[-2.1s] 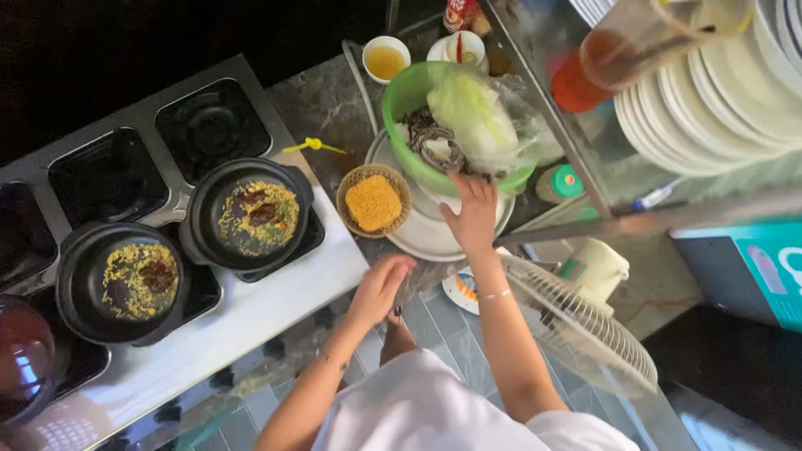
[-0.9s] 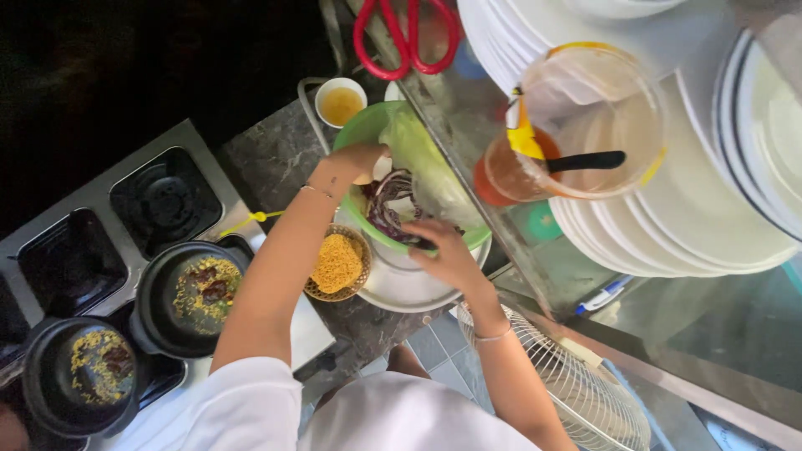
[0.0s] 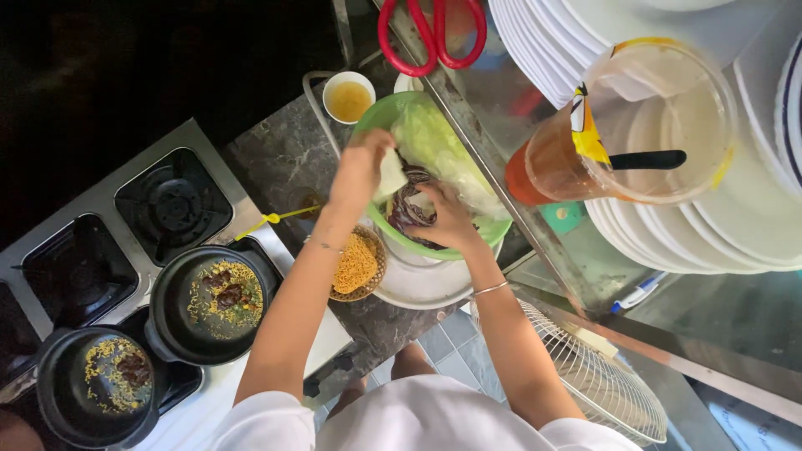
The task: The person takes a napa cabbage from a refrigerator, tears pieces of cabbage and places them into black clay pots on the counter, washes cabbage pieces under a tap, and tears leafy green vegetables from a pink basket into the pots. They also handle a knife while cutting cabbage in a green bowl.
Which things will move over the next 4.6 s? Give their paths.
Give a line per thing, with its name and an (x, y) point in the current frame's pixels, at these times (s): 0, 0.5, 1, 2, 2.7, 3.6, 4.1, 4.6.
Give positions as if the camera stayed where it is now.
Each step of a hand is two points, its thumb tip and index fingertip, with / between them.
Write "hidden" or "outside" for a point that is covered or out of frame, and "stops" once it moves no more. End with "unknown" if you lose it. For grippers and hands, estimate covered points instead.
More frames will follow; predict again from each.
napa cabbage: (439, 148) (439, 148) (439, 146) (326, 225) (289, 279) (276, 314) (317, 344) (331, 335)
clear plastic bag: (456, 165) (456, 165) (451, 159) (346, 222) (330, 274) (329, 319) (302, 427) (317, 444)
red cabbage head: (415, 207) (398, 202) stops
left hand: (382, 151)/(391, 140) (375, 170)/(375, 146) (407, 215)/(343, 179) (384, 233)/(373, 222) (331, 297)/(352, 266) (286, 355)/(309, 326) (285, 376)/(308, 346) (283, 368)/(306, 343)
right hand: (410, 234)/(420, 187) (442, 182)/(439, 175) (470, 179)/(495, 172) (393, 216)/(394, 213) (373, 369)/(365, 330) (469, 348)/(463, 341) outside outside

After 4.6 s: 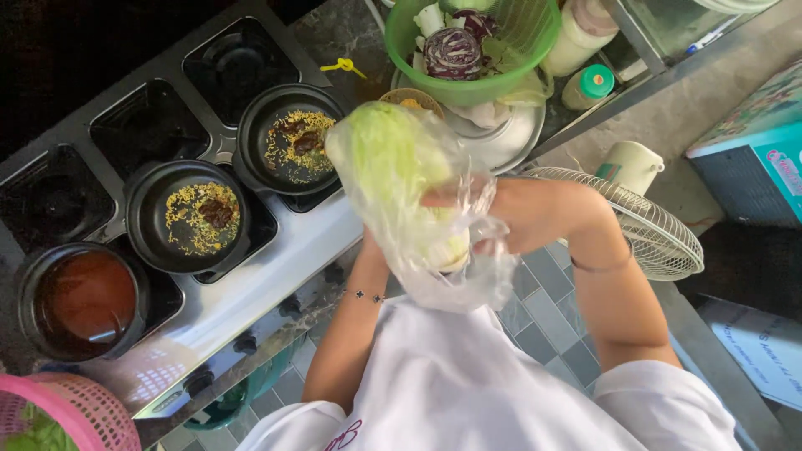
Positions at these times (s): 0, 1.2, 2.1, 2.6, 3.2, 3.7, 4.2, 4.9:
napa cabbage: (401, 178) (468, 191) (495, 117) (531, 66) outside outside outside outside
clear plastic bag: (424, 213) (471, 174) (467, 113) (483, 96) (489, 24) (483, 6) (433, 42) (452, 48)
left hand: (362, 200)/(379, 184) (414, 183)/(437, 178) (458, 110)/(481, 101) (429, 93)/(460, 74) (440, 11)/(443, 18) outside outside outside
right hand: (480, 263)/(426, 205) (464, 231)/(493, 171) (510, 126)/(560, 68) (547, 89)/(577, 49) outside (500, 6)/outside (497, 42)/outside outside

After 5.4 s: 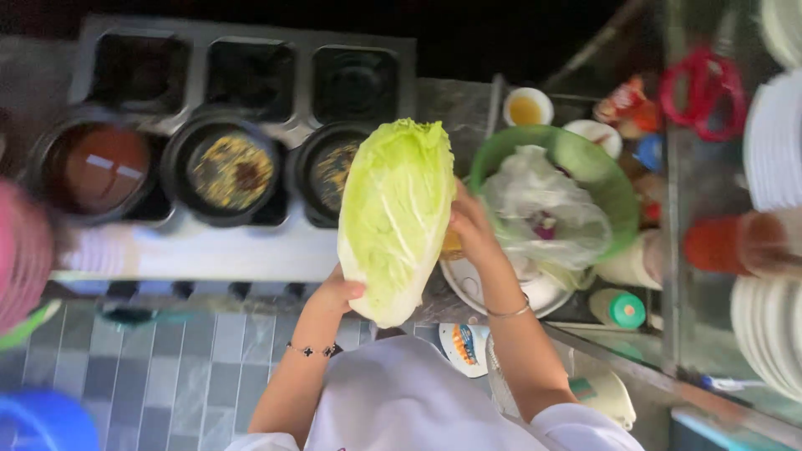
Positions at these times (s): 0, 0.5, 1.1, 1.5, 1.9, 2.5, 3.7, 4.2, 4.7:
napa cabbage: (395, 219) (259, 293) (128, 408) (116, 425) outside outside (213, 445) hidden hidden
small dark purple cabbage piece: hidden hidden hidden hidden (125, 433) hidden (297, 306) (242, 366) outside
left hand: (360, 289)/(389, 244) (270, 386)/(188, 309) (87, 438)/(138, 395) outside/(129, 423) outside outside outside/(218, 450) unknown
right hand: (448, 214)/(426, 190) (280, 350)/(304, 273) (128, 373)/(136, 362) (97, 424)/(114, 404) (170, 357)/(171, 354) (59, 380)/(68, 381) (287, 309)/(307, 293) (235, 370)/(243, 357) outside

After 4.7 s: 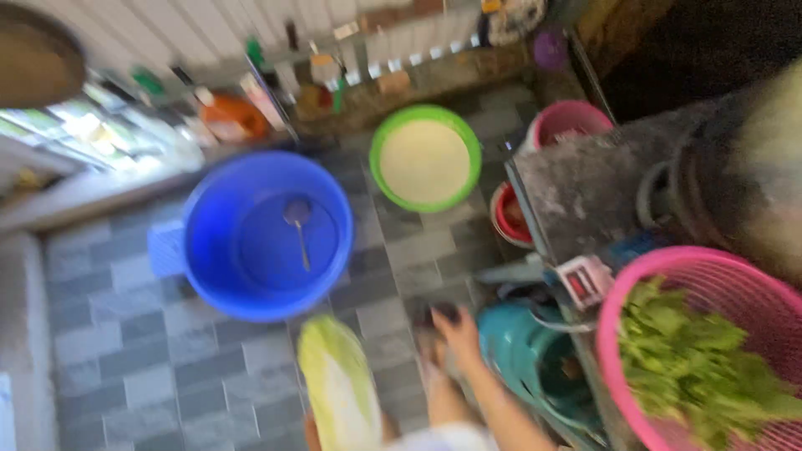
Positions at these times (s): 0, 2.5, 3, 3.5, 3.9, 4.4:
cleaver with wooden handle: hidden (321, 87) (441, 113) outside outside outside
right hand: (437, 316)/(449, 306) (376, 98)/(374, 113) (412, 190)/(415, 195) outside outside outside

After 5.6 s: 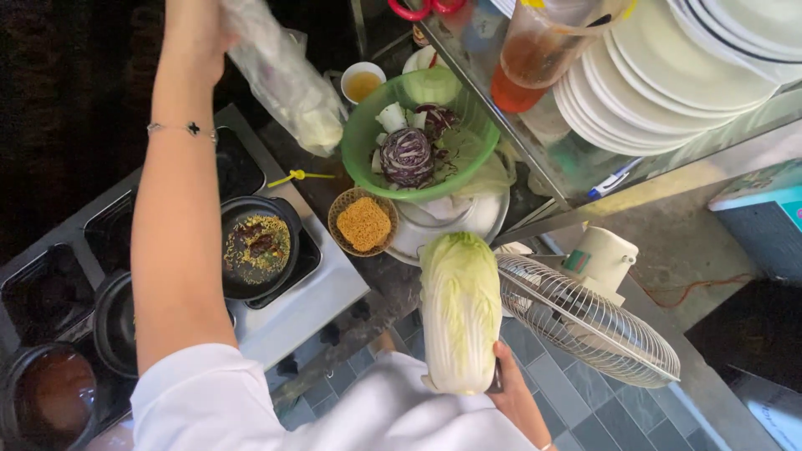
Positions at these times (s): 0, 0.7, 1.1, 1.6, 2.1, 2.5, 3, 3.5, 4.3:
napa cabbage: (460, 313) (457, 302) (459, 276) (475, 279) (478, 283) (484, 299) (451, 283) (383, 235) (402, 143)
green plastic colander bowl: (420, 135) (420, 135) (420, 135) (425, 136) (428, 132) (436, 134) (416, 134) stops
cleaver with wooden handle: (496, 376) (489, 367) (491, 342) (505, 356) (505, 368) (512, 381) (503, 246) (469, 200) (440, 136)
right hand: (497, 344)/(472, 335) (489, 335)/(474, 318) (491, 311)/(459, 287) (511, 321)/(483, 302) (515, 331)/(484, 303) (523, 343)/(494, 319) (476, 327)/(472, 302) (468, 281)/(473, 283) (457, 216)/(469, 174)

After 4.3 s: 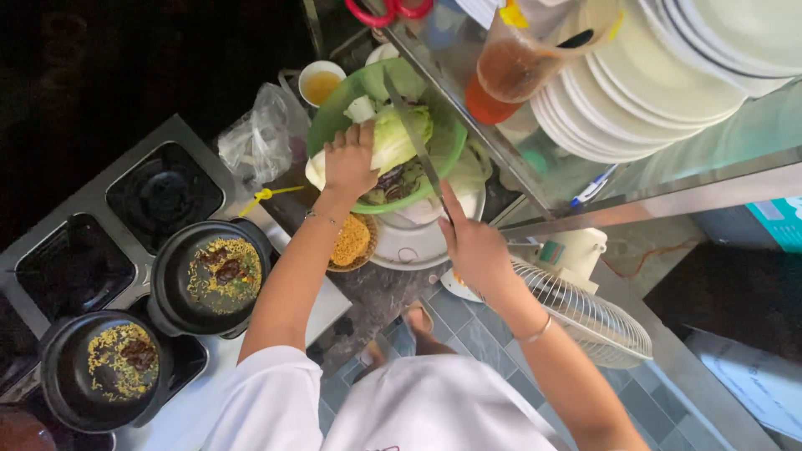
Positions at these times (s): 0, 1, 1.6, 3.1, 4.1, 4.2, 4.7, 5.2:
napa cabbage: (373, 148) (356, 152) (329, 99) (358, 150) (347, 144) stops
cleaver with wooden handle: (416, 144) (408, 158) (414, 157) (387, 156) (397, 159) (400, 161) hidden hidden
left hand: (375, 173)/(369, 122) (369, 174)/(363, 123) (345, 125)/(305, 75) (379, 174)/(358, 128) (422, 128)/(411, 84) (421, 143)/(403, 102) (405, 156)/(397, 126) (414, 149)/(416, 115)
right hand: (440, 226)/(449, 183) (424, 196)/(425, 159) (429, 191)/(434, 157) (414, 226)/(412, 181) (422, 233)/(415, 173) (423, 232)/(417, 172) (413, 209)/(408, 154) (411, 209)/(411, 174)

